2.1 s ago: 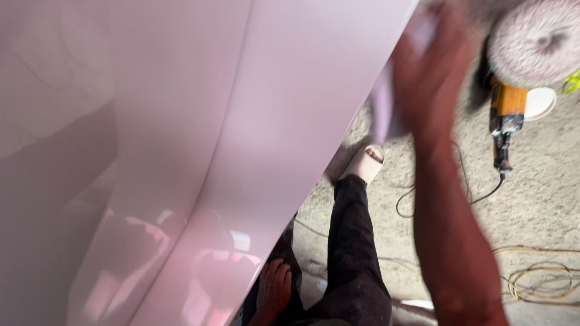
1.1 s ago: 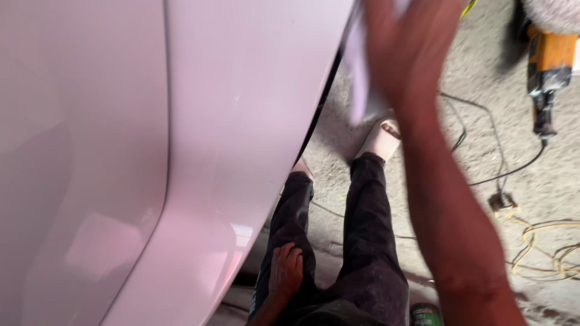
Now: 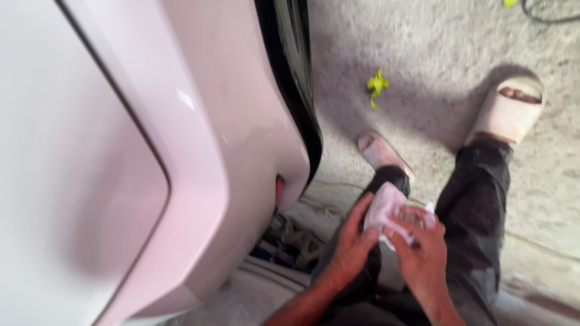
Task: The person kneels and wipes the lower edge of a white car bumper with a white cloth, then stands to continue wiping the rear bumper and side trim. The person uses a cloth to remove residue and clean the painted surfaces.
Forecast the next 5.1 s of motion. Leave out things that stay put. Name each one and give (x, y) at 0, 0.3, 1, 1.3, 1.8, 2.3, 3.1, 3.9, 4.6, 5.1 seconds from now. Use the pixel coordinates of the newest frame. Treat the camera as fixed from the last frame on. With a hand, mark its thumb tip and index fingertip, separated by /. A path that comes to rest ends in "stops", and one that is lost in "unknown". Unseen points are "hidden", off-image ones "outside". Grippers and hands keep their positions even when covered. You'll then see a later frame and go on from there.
white wiping cloth: (391, 212) (423, 240) (319, 155) (308, 82) (326, 143) (326, 74) outside outside (318, 13) (322, 117)
left hand: (375, 228)/(371, 199) (414, 213)/(417, 206) (379, 257)/(376, 231) (363, 250)/(363, 230) (369, 235)/(362, 200) (367, 233)/(366, 216) (370, 230)/(367, 216) (376, 232)/(373, 217) (365, 233)/(365, 220) (365, 236)/(364, 221)
right hand: (394, 231)/(399, 219) (426, 249)/(436, 212) (323, 137)/(328, 115) (315, 97)/(320, 64) (317, 171)/(322, 147) (306, 113)/(295, 91) outside unknown

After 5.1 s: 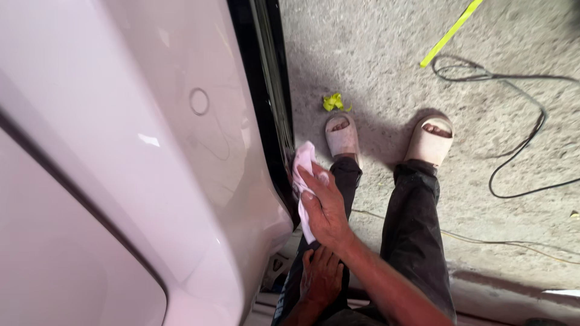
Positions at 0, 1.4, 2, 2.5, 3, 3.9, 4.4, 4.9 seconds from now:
white wiping cloth: (304, 179) (305, 173) (303, 92) (319, 187) (329, 130) (349, 72) (315, 186) (313, 217)
left hand: (341, 267)/(338, 252) (340, 267)/(341, 256) (342, 269)/(339, 253) (334, 263)/(332, 249) (342, 259)/(340, 247) (342, 263)/(339, 251) (335, 266)/(333, 252) (317, 265)/(318, 254)
right hand: (303, 181)/(298, 154) (287, 183)/(275, 156) (285, 108)/(281, 90) (312, 208)/(310, 192) (305, 147)/(303, 133) (341, 78)/(343, 63) (302, 202)/(293, 198) (301, 231)/(299, 224)

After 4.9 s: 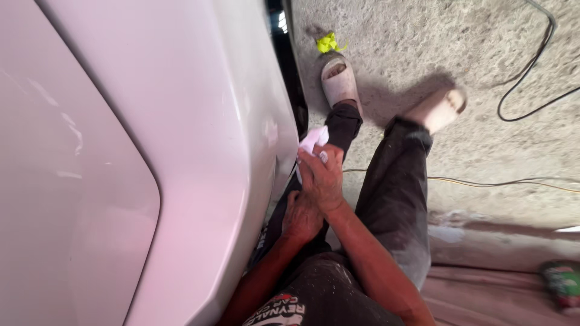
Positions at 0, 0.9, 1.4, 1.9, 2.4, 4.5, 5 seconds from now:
white wiping cloth: (314, 142) (359, 232) (338, 203) (258, 107) outside outside outside
left hand: (322, 208)/(322, 198) (362, 218)/(360, 206) (346, 198)/(347, 175) (274, 139)/(272, 127) outside outside outside
right hand: (301, 161)/(298, 150) (378, 226)/(380, 223) (369, 210)/(373, 203) (368, 211)/(367, 206) (365, 207)/(363, 201) unknown

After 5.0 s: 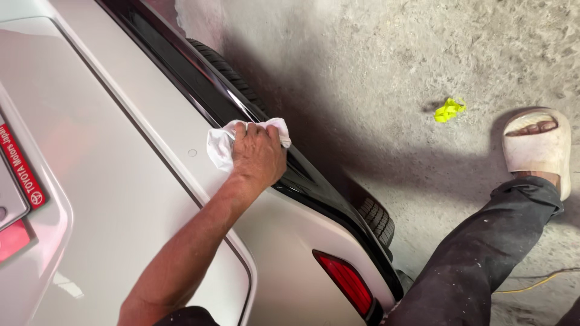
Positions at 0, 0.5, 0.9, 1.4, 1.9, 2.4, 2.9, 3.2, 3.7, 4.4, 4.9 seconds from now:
white wiping cloth: (237, 142) (240, 132) (527, 300) (460, 239) (221, 83) (240, 78) (252, 109) (197, 73) (213, 74) (249, 104) (285, 159)
left hand: (274, 151)/(262, 138) (265, 132)/(256, 119) (522, 269)/(531, 258) (398, 194)/(437, 188) (468, 259)/(475, 253) (516, 268)/(528, 260) (509, 263)/(522, 254) (513, 263)/(526, 254) (498, 253)/(511, 245) (485, 272)/(499, 263) (487, 281)/(503, 274)

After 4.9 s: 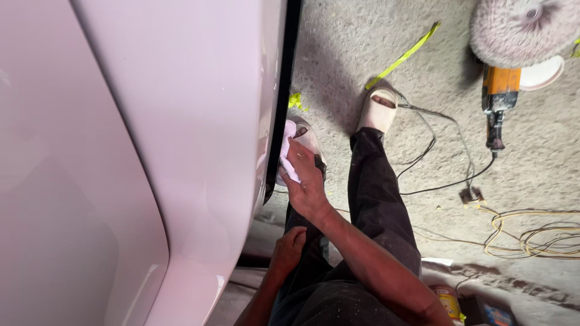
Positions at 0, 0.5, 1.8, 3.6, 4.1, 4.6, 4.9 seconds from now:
white wiping cloth: (289, 149) (278, 195) (304, 95) (343, 132) outside outside (317, 168)
right hand: (284, 152)/(283, 123) (276, 195)/(275, 174) (309, 120)/(313, 91) (347, 109)/(358, 100) (316, 28)/(302, 8) (324, 46)/(308, 15) (309, 196)/(283, 181)

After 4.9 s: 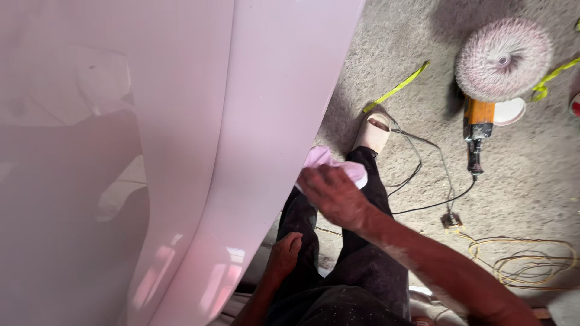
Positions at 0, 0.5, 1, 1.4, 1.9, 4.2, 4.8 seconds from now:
white wiping cloth: (333, 166) (292, 186) (322, 103) (326, 198) (359, 207) (268, 130) (302, 150)
left hand: (298, 239)/(299, 235) (292, 248)/(292, 244) (293, 249)/(292, 244) (313, 252)/(309, 249) (355, 216)/(360, 190) (288, 163)/(287, 140) (311, 171)/(313, 150)
right hand: (323, 193)/(301, 175) (294, 180)/(294, 165) (311, 147)/(314, 122) (346, 194)/(336, 185) (407, 218)/(374, 201) (442, 249)/(431, 237) (437, 261)/(415, 245)

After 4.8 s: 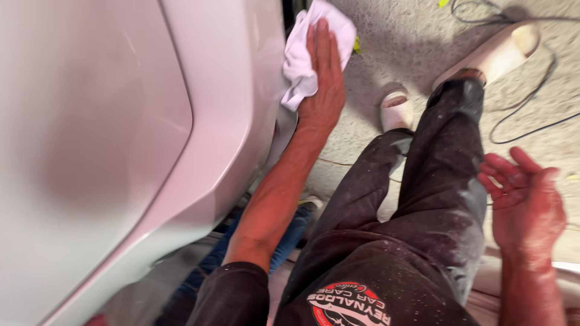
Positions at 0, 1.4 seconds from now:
white wiping cloth: (315, 53) (342, 99)
left hand: (334, 79)/(328, 49) (336, 119)/(331, 96)
right hand: (554, 176)/(514, 161) (494, 137)/(470, 140)

